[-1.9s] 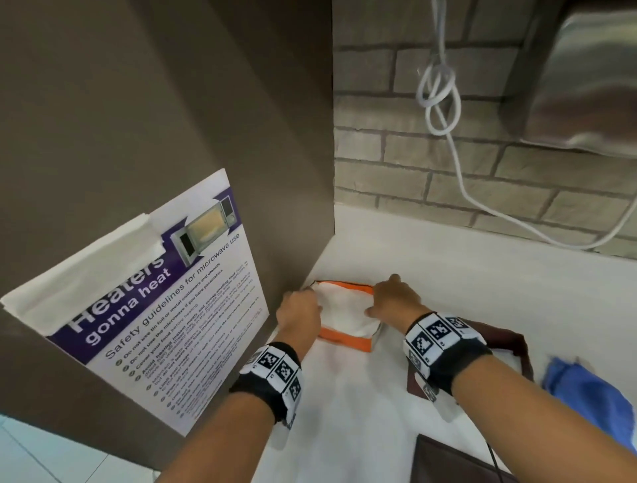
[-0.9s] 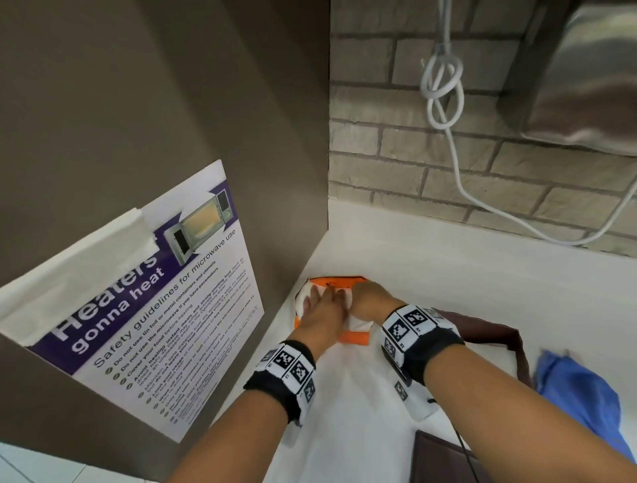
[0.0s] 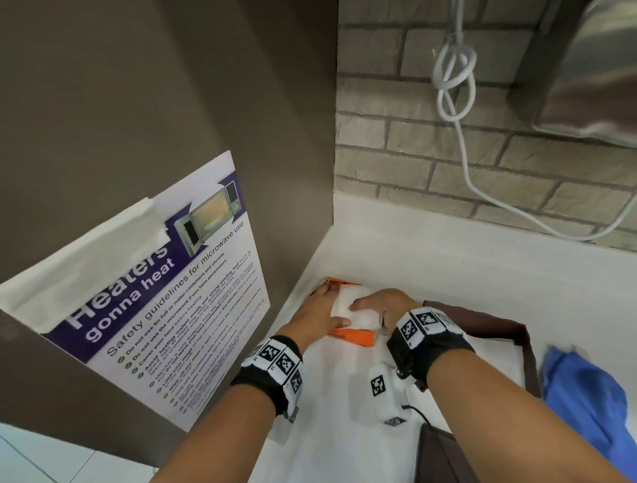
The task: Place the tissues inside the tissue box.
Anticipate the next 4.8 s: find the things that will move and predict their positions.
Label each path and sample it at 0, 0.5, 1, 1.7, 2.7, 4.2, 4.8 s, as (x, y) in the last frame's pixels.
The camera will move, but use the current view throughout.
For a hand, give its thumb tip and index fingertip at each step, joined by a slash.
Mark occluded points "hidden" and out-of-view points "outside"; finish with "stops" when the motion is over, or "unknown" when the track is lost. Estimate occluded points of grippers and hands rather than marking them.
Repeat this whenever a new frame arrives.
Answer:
stack of white tissues: (353, 307) (354, 307) (356, 309) (354, 303) (415, 256) (492, 341) (478, 342)
orange tissue package: (346, 327) (349, 326) (350, 331) (375, 317) stops
left hand: (349, 319)/(338, 280) (350, 322)/(341, 283) (349, 326)/(341, 287) (319, 253)/(331, 266) (340, 247)/(372, 253) (454, 316)/(453, 304) (444, 351)/(446, 317)
right hand: (346, 310)/(358, 303) (354, 309)/(384, 302) (348, 307)/(366, 304) (358, 302)/(368, 282) (470, 252)/(465, 254) (519, 339)/(514, 314) (502, 368)/(494, 327)

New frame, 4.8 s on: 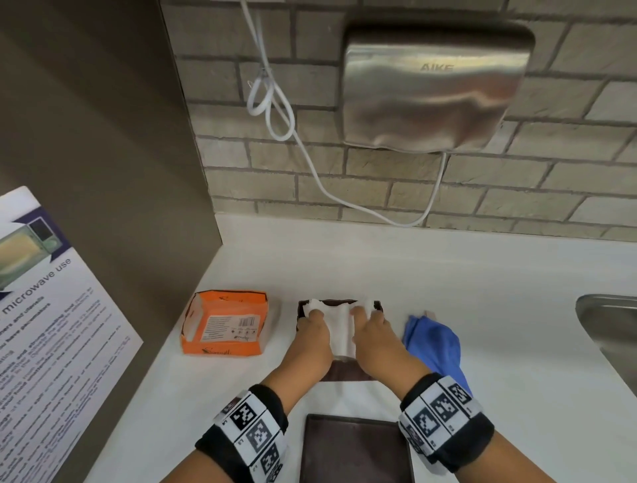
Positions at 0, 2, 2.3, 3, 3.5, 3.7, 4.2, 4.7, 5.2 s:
flat dark brown lid: (356, 454) (341, 422) (346, 424) (342, 461) (342, 475) stops
left hand: (317, 343)/(319, 311) (313, 432)/(307, 399) (299, 417)/(308, 398) (314, 445)/(330, 432) (301, 395)/(318, 391) (297, 323)/(308, 316) (318, 304)/(311, 310) (314, 311)/(304, 302) (340, 334)/(341, 315)
right hand: (364, 344)/(357, 310) (359, 414)/(364, 408) (394, 339)/(389, 341) (386, 316)/(392, 323) (377, 304)/(377, 303) (376, 309)/(382, 302) (376, 321)/(389, 332) (372, 313)/(388, 322) (357, 321)/(356, 298)

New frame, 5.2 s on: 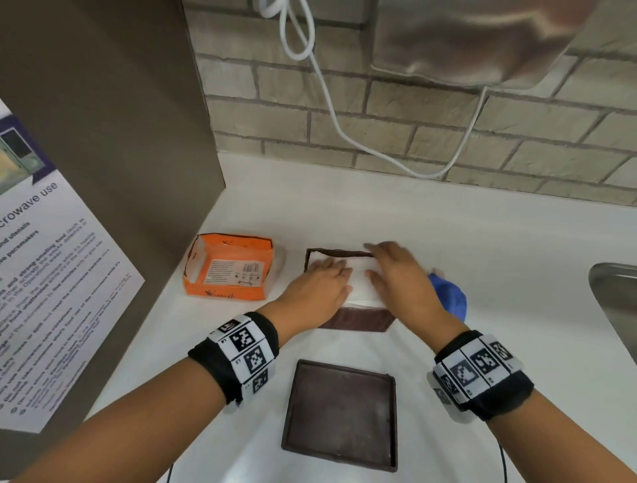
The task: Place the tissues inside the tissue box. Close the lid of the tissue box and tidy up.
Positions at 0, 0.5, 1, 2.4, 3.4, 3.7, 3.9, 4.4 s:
brown ribbed tissue box: (353, 297) (353, 297) (353, 297) (353, 297) (349, 312) (350, 309) (351, 313) (382, 311)
flat dark brown lid: (341, 413) (341, 413) (341, 413) (355, 269) (350, 280) (351, 276) (351, 278) (322, 316)
left hand: (348, 285)/(348, 266) (343, 298)/(326, 273) (326, 310)/(306, 308) (315, 244)/(311, 247) (320, 257)/(319, 256) (323, 254)/(316, 263) (328, 249)/(322, 256) (357, 352)/(342, 255)
right hand: (366, 273)/(366, 250) (367, 321)/(376, 293) (377, 285)/(379, 262) (387, 249)/(390, 245) (377, 257)/(389, 253) (374, 255)/(366, 274) (383, 255)/(369, 273) (405, 261)/(382, 295)

